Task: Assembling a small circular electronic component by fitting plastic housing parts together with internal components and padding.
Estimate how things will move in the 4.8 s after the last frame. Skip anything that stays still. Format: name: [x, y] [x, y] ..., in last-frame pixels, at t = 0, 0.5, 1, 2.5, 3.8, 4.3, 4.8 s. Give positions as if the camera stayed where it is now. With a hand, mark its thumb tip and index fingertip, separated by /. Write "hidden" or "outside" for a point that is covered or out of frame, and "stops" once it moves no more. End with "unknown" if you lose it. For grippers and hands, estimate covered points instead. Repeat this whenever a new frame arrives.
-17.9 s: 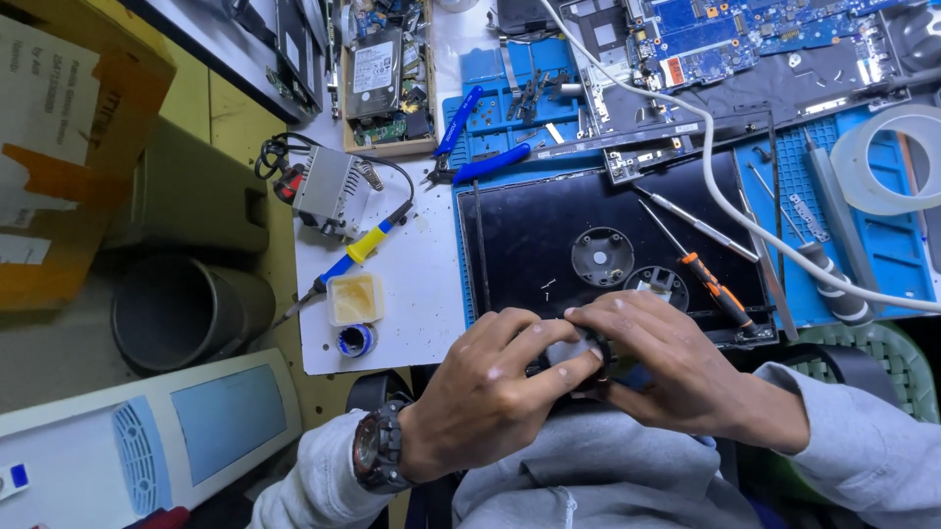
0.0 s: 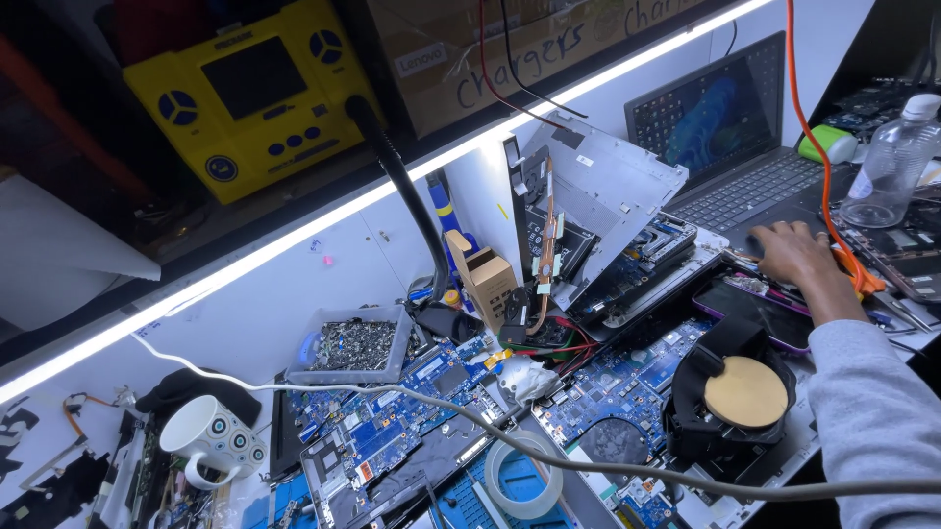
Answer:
right hand: [763, 254]/[750, 231] [782, 242]/[775, 232] outside outside outside outside outside

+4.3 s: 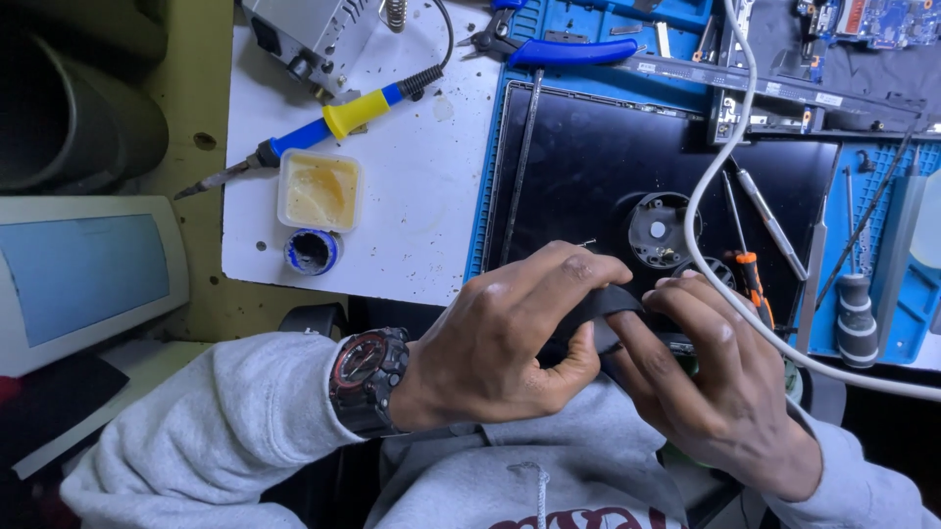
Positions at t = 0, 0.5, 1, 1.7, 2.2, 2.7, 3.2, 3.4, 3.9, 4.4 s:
round black housing with white padding: [600, 319] [627, 337] [639, 344] [634, 346] [639, 340] [648, 323] [636, 324] [637, 326] [647, 336] [656, 329]
left hand: [583, 324]/[626, 274] [615, 318]/[629, 274] [644, 341]/[643, 292] [640, 342]/[635, 304] [632, 311]/[641, 296] [629, 325]/[637, 296] [624, 329]/[635, 301] [626, 329]/[633, 300] [632, 350]/[642, 319] [628, 336]/[647, 287]
right hand: [615, 337]/[620, 312] [673, 395]/[683, 311] [632, 381]/[652, 290] [616, 380]/[635, 279] [667, 362]/[658, 293] [666, 334]/[665, 281] [652, 329]/[645, 280] [651, 330]/[644, 283] [645, 326]/[644, 300] [682, 363]/[683, 339]

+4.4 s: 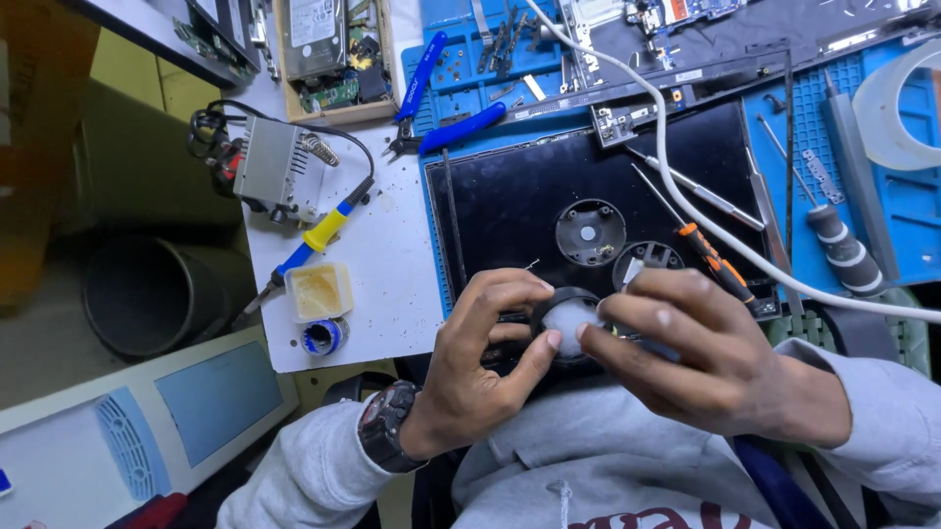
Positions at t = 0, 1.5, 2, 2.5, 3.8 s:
round black housing with white padding: [569, 326] [558, 264] [564, 285] [572, 314] [575, 374]
left hand: [555, 338]/[549, 294] [564, 265]/[553, 242] unknown

